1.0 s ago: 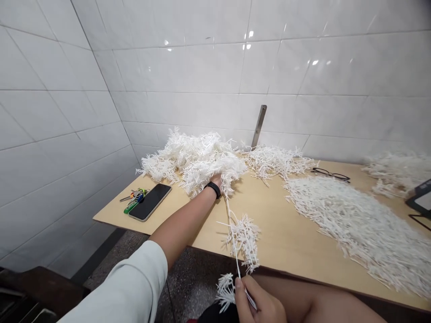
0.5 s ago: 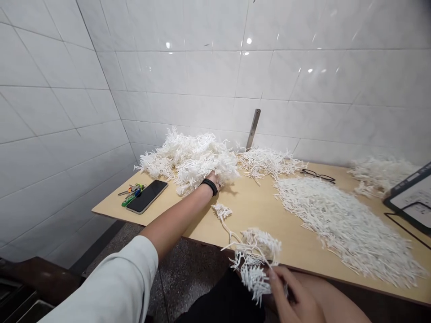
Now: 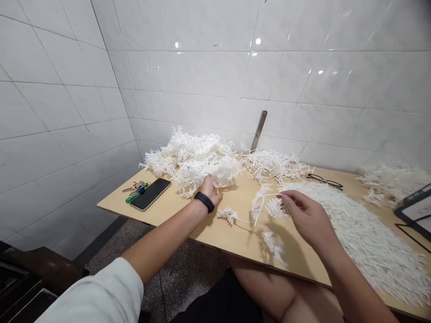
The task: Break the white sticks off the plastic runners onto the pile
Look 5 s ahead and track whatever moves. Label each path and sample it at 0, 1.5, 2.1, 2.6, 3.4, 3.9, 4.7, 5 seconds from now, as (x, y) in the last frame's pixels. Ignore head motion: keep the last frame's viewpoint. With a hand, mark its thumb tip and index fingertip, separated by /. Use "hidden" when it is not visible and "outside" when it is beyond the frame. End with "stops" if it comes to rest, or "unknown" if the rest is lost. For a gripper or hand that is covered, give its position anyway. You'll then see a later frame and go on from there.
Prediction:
white plastic runner with sticks: (261, 217) (253, 221) (265, 208) (260, 215) (256, 220) stops
right hand: (283, 198)/(279, 202) (264, 222)/(261, 224) (267, 214)/(261, 211) (274, 208)/(269, 215) (262, 219)/(270, 231) (261, 221)/(267, 233) (304, 219)/(301, 211) (258, 220)/(264, 226)

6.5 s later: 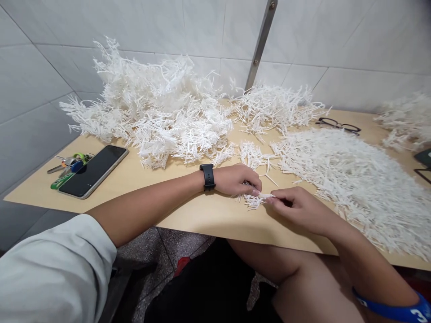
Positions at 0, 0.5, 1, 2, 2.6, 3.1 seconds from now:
left hand: (259, 196)/(257, 199) (256, 194)/(249, 198) (263, 199)/(251, 200) (260, 193)/(257, 195) (270, 176)/(269, 186) (270, 183)/(265, 184)
right hand: (268, 202)/(289, 209) (252, 196)/(265, 201) (265, 201)/(279, 219) unknown

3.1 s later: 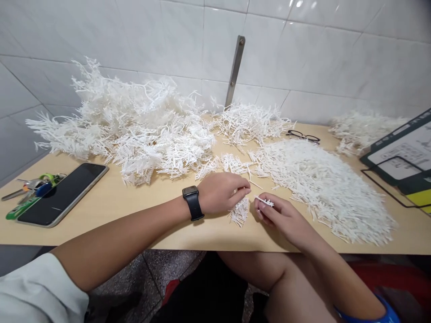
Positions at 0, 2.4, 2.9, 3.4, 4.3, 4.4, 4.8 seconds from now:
white plastic runner with sticks: (239, 206) (236, 198) (236, 198) (236, 198) (236, 205) (241, 202) (241, 204)
left hand: (251, 192)/(248, 193) (234, 310)/outside (242, 119)/(236, 126) unknown
right hand: (256, 200)/(261, 215) (257, 305)/(273, 322) (291, 197)/(280, 200) (268, 184)/(264, 186) (237, 205)/(236, 205) (240, 200)/(238, 205) (250, 190)/(248, 199)

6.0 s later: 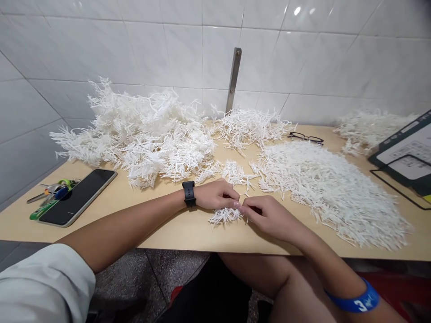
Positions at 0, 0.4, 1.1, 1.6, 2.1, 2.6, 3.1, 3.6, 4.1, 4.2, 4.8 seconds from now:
white plastic runner with sticks: (229, 212) (230, 208) (230, 207) (225, 209) (225, 205) (225, 205) (218, 199) (226, 202) (227, 196) (228, 198) (241, 201)
left hand: (242, 208)/(226, 208) (244, 202)/(227, 203) (244, 198)/(228, 201) (243, 201)/(231, 207) (244, 197)/(231, 202) (243, 198)/(230, 203) (240, 191)/(226, 196) (243, 195)/(234, 202) (242, 185)/(230, 194) (243, 187)/(235, 194) (244, 196)/(237, 199)
right hand: (240, 210)/(253, 224) (258, 187)/(259, 195) (255, 187)/(257, 198) (246, 209)/(266, 217) (275, 181)/(274, 187) (240, 198)/(252, 212) (261, 202)/(271, 215) (235, 196)/(250, 210) (281, 186)/(278, 190) (287, 178)/(279, 177) (248, 195)/(258, 207)

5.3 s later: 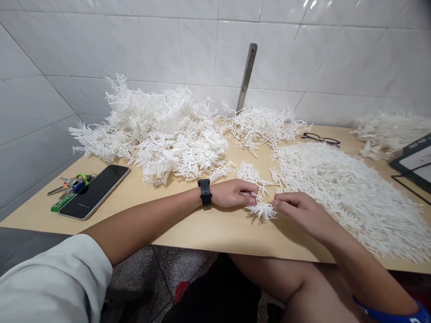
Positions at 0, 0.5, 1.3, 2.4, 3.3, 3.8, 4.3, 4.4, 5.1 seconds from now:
white plastic runner with sticks: (261, 206) (258, 197) (255, 200) (255, 199) (253, 201) (256, 202) (251, 202) (254, 200) (255, 208)
left hand: (261, 206)/(246, 202) (258, 204)/(245, 201) (256, 205)/(240, 199) (254, 204)/(241, 199) (255, 206)/(240, 200) (255, 208)/(243, 204) (252, 206)/(237, 199) (252, 205)/(238, 198) (254, 213)/(242, 206)
right hand: (271, 203)/(289, 214) (302, 182)/(290, 172) (296, 189)/(308, 203) unknown

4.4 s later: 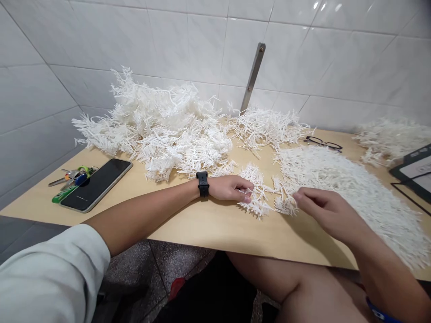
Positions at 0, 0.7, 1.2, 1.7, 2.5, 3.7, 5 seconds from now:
white plastic runner with sticks: (256, 201) (257, 209) (255, 198) (253, 202) (255, 195) (258, 191) (258, 192)
left hand: (254, 205)/(240, 198) (255, 213)/(244, 206) (253, 203)/(242, 199) (252, 204)/(239, 199) (260, 199)/(247, 203) (265, 186)/(251, 192) (268, 186)/(249, 193)
right hand: (286, 198)/(300, 213) (264, 215)/(288, 225) (313, 187)/(305, 184) (264, 213)/(283, 223) (248, 207)/(258, 219) (248, 193)/(255, 215) (274, 182)/(259, 212)

